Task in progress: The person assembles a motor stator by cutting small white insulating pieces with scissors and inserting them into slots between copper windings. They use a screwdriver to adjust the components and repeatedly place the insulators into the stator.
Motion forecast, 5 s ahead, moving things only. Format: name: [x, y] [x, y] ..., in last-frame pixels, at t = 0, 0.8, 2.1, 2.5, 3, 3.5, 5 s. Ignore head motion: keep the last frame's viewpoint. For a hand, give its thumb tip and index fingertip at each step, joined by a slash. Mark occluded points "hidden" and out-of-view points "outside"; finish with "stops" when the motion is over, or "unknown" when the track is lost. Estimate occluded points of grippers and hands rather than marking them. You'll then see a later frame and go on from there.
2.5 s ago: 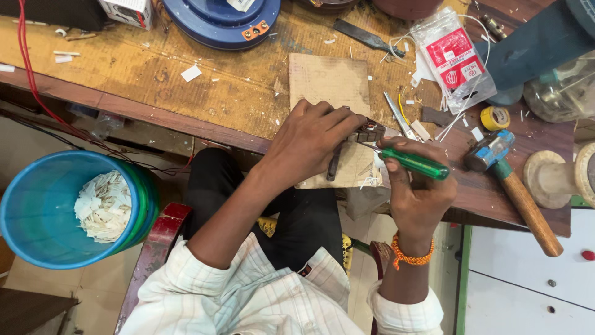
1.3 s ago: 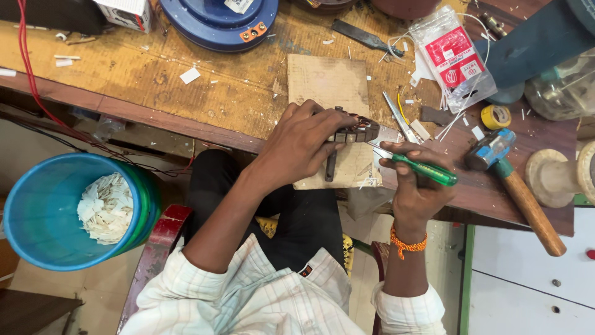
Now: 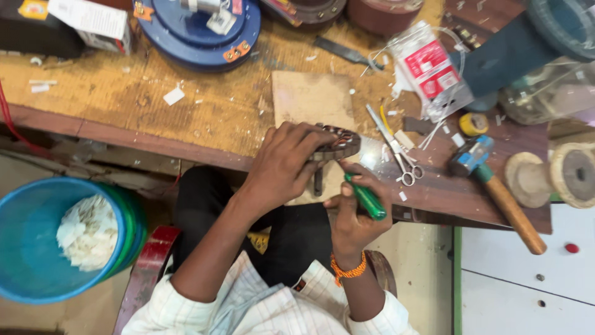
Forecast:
green-handled screwdriver: [360, 189] hidden [334, 60] stops
left hand: [315, 167]/[330, 137] [311, 175]/[318, 136] [287, 255]/[293, 250] [300, 256]/[308, 252] [309, 269]/[311, 261] [309, 266]/[312, 260] [299, 275]/[297, 267]
right hand: [347, 183]/[356, 178] [394, 226]/[388, 214] [345, 191]/[350, 177] [396, 230]/[406, 216] [410, 213]/[413, 210] [387, 197]/[408, 187] [354, 97]/[355, 85]

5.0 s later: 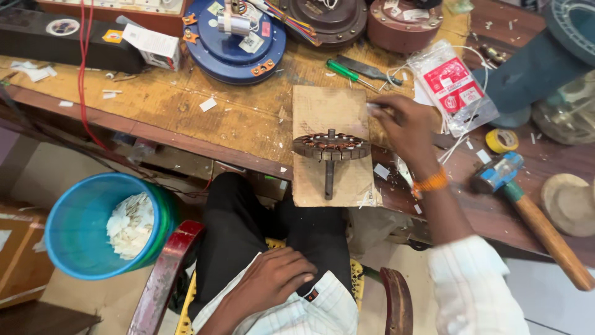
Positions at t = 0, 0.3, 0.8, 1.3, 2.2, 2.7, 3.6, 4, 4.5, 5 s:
steel scissors: [402, 167] [402, 167] [402, 167] [410, 159] [388, 268] [395, 268] [396, 264] [396, 263] [496, 267] [445, 258]
small white insulating piece: hidden hidden [379, 249] [359, 250] [391, 235] [392, 238] [393, 234] [391, 233] [379, 227] [378, 260]
small white insulating piece: [373, 108] [363, 100] stops
left hand: [308, 280]/[307, 272] [294, 273]/[293, 265] [362, 256]/[365, 238] [360, 253]/[356, 242] [388, 229]/[388, 224] [390, 231]/[389, 228] [391, 228]/[390, 226] [389, 227]/[388, 226] [379, 226]/[384, 224] [377, 262]/[385, 241]
right hand: [371, 110]/[373, 100] [366, 100]/[366, 91] [383, 250]/[390, 252] [424, 198]/[436, 187] [367, 326]/[359, 281] [375, 329]/[368, 288] [379, 318]/[374, 285] [382, 321]/[377, 287] [452, 308]/[431, 272] [387, 270]/[398, 258]

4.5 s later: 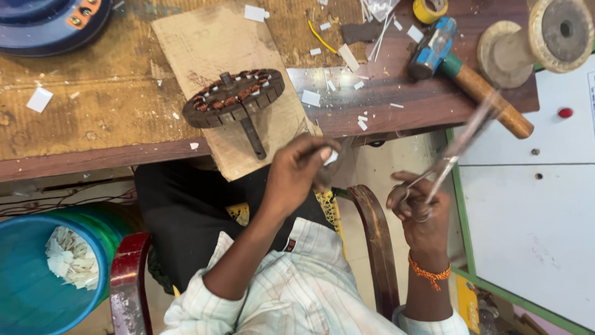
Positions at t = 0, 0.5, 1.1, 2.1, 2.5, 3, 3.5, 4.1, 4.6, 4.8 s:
steel scissors: [450, 158] [402, 164] [384, 162] [357, 178] [348, 185] [345, 180] [352, 181] [366, 169] [351, 181] [348, 181]
small white insulating piece: [330, 157] [340, 189] [341, 185] [341, 150] [337, 151] [332, 150] [330, 147] [336, 139] [341, 149] [340, 150]
left hand: [330, 157]/[335, 151] [339, 193]/[340, 170] [337, 187]/[336, 182] [336, 146]/[334, 138] [334, 145]/[333, 138] [328, 144]/[328, 142] [326, 136]/[326, 135] [331, 149]/[327, 124] [333, 149]/[332, 140] [334, 150]/[333, 142]
right hand: [418, 207]/[392, 177] [351, 192]/[359, 176] [343, 189]/[345, 175] [344, 231]/[329, 197] [342, 238]/[327, 204] [344, 238]/[333, 206] [351, 229]/[346, 215] [350, 221]/[341, 192] [345, 234]/[337, 205] [345, 233]/[339, 207]

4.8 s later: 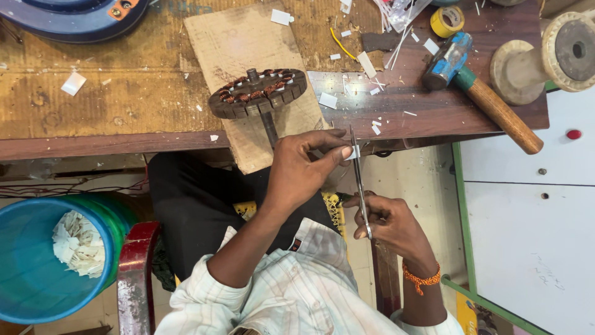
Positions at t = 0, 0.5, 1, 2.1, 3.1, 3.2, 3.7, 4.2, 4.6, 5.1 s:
steel scissors: [359, 183] [391, 150] [350, 85] stops
small white insulating piece: [352, 153] [339, 146] [328, 182] [305, 176] [317, 171] [321, 173] [320, 168] [309, 182] [301, 183] [300, 176]
left hand: [347, 152]/[346, 145] [335, 150]/[333, 138] [324, 186]/[324, 176] [300, 175]/[301, 172] [316, 178]/[315, 168] [316, 180]/[317, 171] [313, 173]/[311, 166] [303, 183]/[305, 180] [295, 183]/[294, 183] [292, 182]/[290, 178]
right hand: [351, 236]/[347, 211] [377, 199]/[375, 176] [377, 113]/[380, 90] [312, 180]/[312, 176] [323, 170]/[324, 167] [327, 175]/[326, 171] [323, 171]/[325, 159] [311, 185]/[315, 179] [307, 186]/[309, 178] [303, 171]/[302, 168]

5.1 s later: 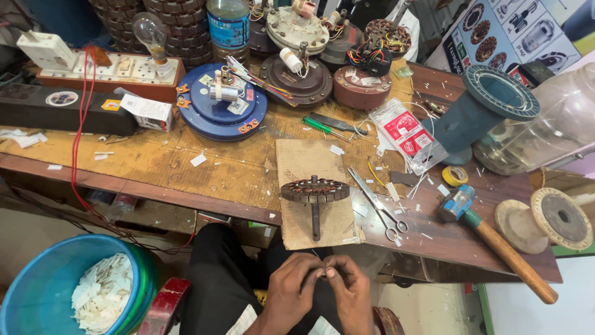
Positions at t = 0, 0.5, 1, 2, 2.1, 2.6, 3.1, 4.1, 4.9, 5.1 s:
small white insulating piece: [325, 271] [355, 258] [346, 283] [334, 292] [340, 289] [358, 281] [389, 258] [334, 216] [347, 196] [347, 197]
left hand: [319, 272]/[318, 267] [321, 267]/[325, 272] [340, 294]/[344, 273] [324, 292]/[327, 285] [331, 291]/[335, 280] [313, 219]/[312, 187] [322, 196]/[323, 173] [318, 207]/[328, 183] [328, 203]/[333, 184] [327, 204]/[335, 185]
right hand: [327, 270]/[327, 267] [358, 259]/[360, 255] [351, 281]/[353, 277] [337, 291]/[337, 291] [343, 289]/[343, 287] [360, 280]/[357, 274] [385, 255]/[389, 250] [338, 211]/[339, 208] [358, 198]/[353, 195] [355, 196]/[351, 194]

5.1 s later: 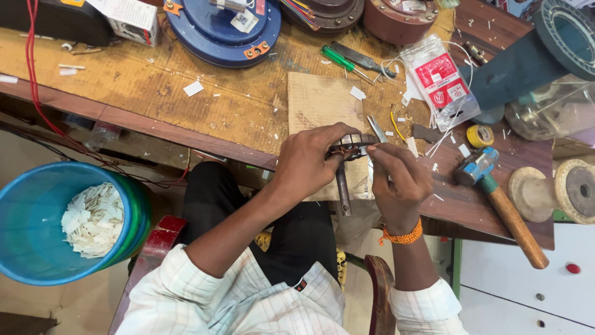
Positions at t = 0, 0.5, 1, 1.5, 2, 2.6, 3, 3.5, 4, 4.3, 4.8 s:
round motor stator with copper windings and shaft: [338, 146] [340, 148] [341, 156] [344, 155] [348, 151] [356, 150] [352, 148] [347, 179] [348, 188] [344, 191] [348, 187]
small white insulating piece: [365, 150] [362, 151] [359, 160] [363, 159] [360, 154] [364, 157] [358, 170] [350, 187] hidden hidden hidden
left hand: [341, 155]/[354, 135] [357, 165]/[362, 132] [350, 167]/[352, 144] [351, 165]/[350, 146] [351, 163]/[350, 143] [358, 160]/[359, 144] [350, 165]/[349, 150] [343, 197]/[335, 157] [345, 201]/[333, 173] [347, 205]/[331, 179] [348, 201]/[340, 170]
right hand: [375, 150]/[372, 148] [372, 155]/[372, 145] [368, 163]/[371, 160] [370, 164]/[370, 159] [365, 161]/[367, 157] [379, 163]/[371, 155] [372, 162]/[366, 154] [359, 192]/[356, 158] [359, 203]/[354, 177] [361, 207]/[354, 183] [369, 201]/[363, 164]

